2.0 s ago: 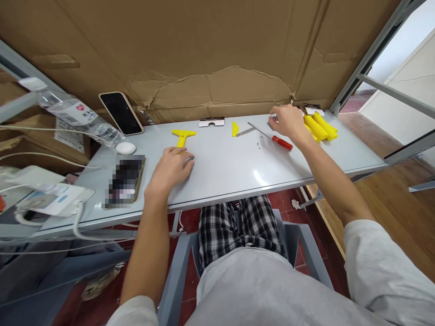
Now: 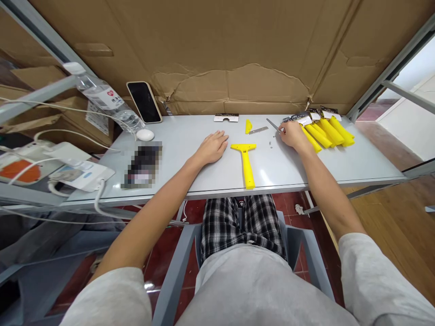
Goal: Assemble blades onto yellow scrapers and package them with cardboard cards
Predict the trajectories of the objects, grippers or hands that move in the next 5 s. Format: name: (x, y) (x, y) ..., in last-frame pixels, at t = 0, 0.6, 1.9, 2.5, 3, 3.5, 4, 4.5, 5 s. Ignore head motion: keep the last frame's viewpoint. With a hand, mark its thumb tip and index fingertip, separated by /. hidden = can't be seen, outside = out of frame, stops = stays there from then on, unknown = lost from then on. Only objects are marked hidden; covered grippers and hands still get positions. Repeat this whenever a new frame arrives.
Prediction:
red-handled screwdriver: (275, 127) (279, 146) (279, 146) (278, 150) (275, 149) stops
left hand: (226, 143)/(228, 137) (226, 143)/(228, 137) (227, 144)/(228, 137) (228, 145)/(229, 138) (228, 145)/(228, 138) (228, 145)/(228, 138) (224, 134)/(228, 134) (205, 118)/(218, 125) (225, 122)/(228, 123)
right hand: (282, 132)/(278, 129) (261, 130)/(260, 130) (264, 129)/(258, 131) (280, 136)/(275, 133) (280, 133)/(276, 131) (277, 132)/(275, 131) (266, 126)/(261, 127) (276, 114)/(270, 121) (258, 135)/(255, 131)

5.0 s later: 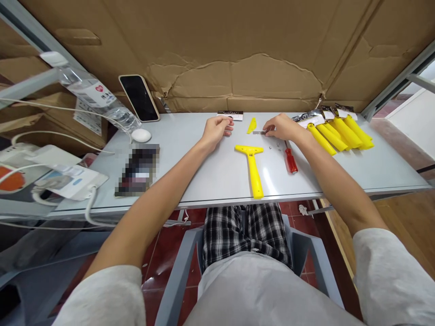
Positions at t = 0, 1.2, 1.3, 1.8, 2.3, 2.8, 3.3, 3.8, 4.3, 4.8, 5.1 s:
thin metal scraper blade: (260, 132) (252, 135) (252, 136) (252, 127) (251, 137) (248, 141) (248, 146) (247, 146) (247, 144) stops
left hand: (230, 122)/(232, 122) (246, 136)/(242, 132) (246, 136)/(242, 133) (250, 142)/(246, 137) (244, 135)/(244, 122) (239, 142)/(240, 137) (241, 153)/(240, 148) (242, 153)/(241, 148) (241, 149)/(240, 145) stops
right hand: (265, 135)/(262, 131) (257, 142)/(258, 136) (257, 141)/(258, 134) (255, 119)/(260, 115) (250, 141)/(250, 138) (254, 148)/(255, 140) (255, 154)/(256, 147) (257, 155)/(256, 150) (259, 149)/(255, 148) stops

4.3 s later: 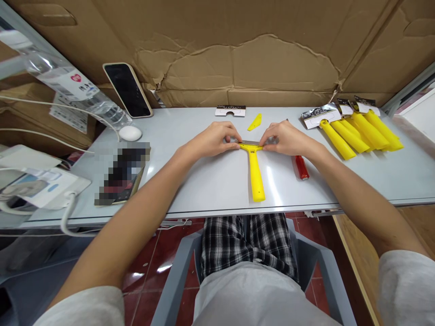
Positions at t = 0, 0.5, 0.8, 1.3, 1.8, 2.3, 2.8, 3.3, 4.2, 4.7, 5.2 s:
small yellow clamp plate: (255, 122) (255, 122) (255, 122) (255, 122) (255, 122) (255, 122) (253, 123) (246, 110) (247, 120) (250, 132) (251, 138)
left hand: (243, 149)/(242, 145) (243, 147)/(244, 144) (243, 146)/(243, 144) (243, 142)/(242, 142) (219, 104)/(229, 113) (209, 96)/(222, 112) (214, 99)/(223, 113) (237, 120)/(232, 108) (245, 134)/(240, 127) (246, 138)/(241, 129) (242, 138)/(240, 135)
right hand: (264, 149)/(259, 147) (263, 145)/(259, 145) (264, 145)/(261, 145) (264, 143)/(261, 140) (276, 122)/(268, 117) (273, 129)/(265, 125) (260, 124)/(256, 124) (251, 112)/(253, 113) (255, 125)/(254, 108) (263, 135)/(263, 133) (266, 139)/(263, 139)

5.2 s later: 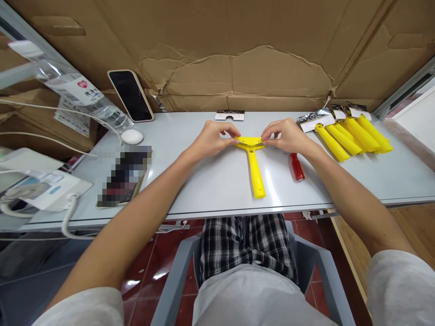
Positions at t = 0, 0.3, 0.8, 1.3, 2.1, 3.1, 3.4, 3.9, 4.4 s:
left hand: (241, 141)/(239, 138) (237, 142)/(239, 140) (238, 142)/(240, 141) (239, 143)/(241, 142) (242, 149)/(242, 146) (240, 145)/(241, 146) (231, 142)/(233, 134) (222, 176)/(219, 159) (223, 176)/(220, 157)
right hand: (264, 142)/(261, 142) (264, 142)/(260, 143) (263, 144)/(260, 144) (267, 144)/(259, 143) (260, 150)/(254, 147) (259, 147)/(255, 146) (271, 122)/(264, 122) (301, 162)/(299, 149) (300, 162)/(299, 148)

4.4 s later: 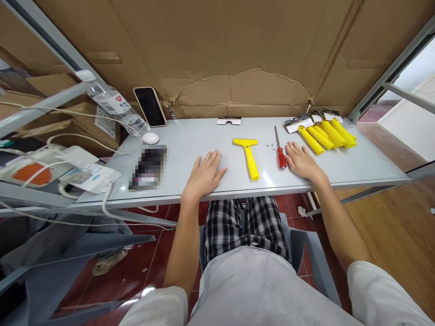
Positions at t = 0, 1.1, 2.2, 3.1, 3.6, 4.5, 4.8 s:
tiny metal screw: (267, 145) (267, 145) (267, 145) (267, 145) (268, 145) (270, 146) (260, 137)
right hand: (286, 156)/(285, 146) (285, 156)/(285, 147) (286, 148)/(284, 146) (275, 146)/(273, 147) (274, 145)/(274, 146) (274, 150)/(274, 148) (264, 137)/(264, 138)

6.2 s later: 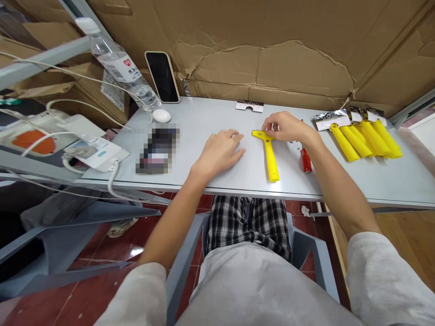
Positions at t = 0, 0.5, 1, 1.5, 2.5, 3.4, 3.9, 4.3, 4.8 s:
left hand: (242, 149)/(243, 138) (255, 138)/(259, 128) (255, 137)/(260, 125) (256, 137)/(260, 133) (256, 137)/(258, 137) stops
right hand: (269, 134)/(262, 133) (270, 130)/(261, 133) (269, 131)/(261, 127) (269, 130)/(261, 131) (271, 134)/(263, 139) (265, 144)/(261, 139) (263, 145)/(263, 140) stops

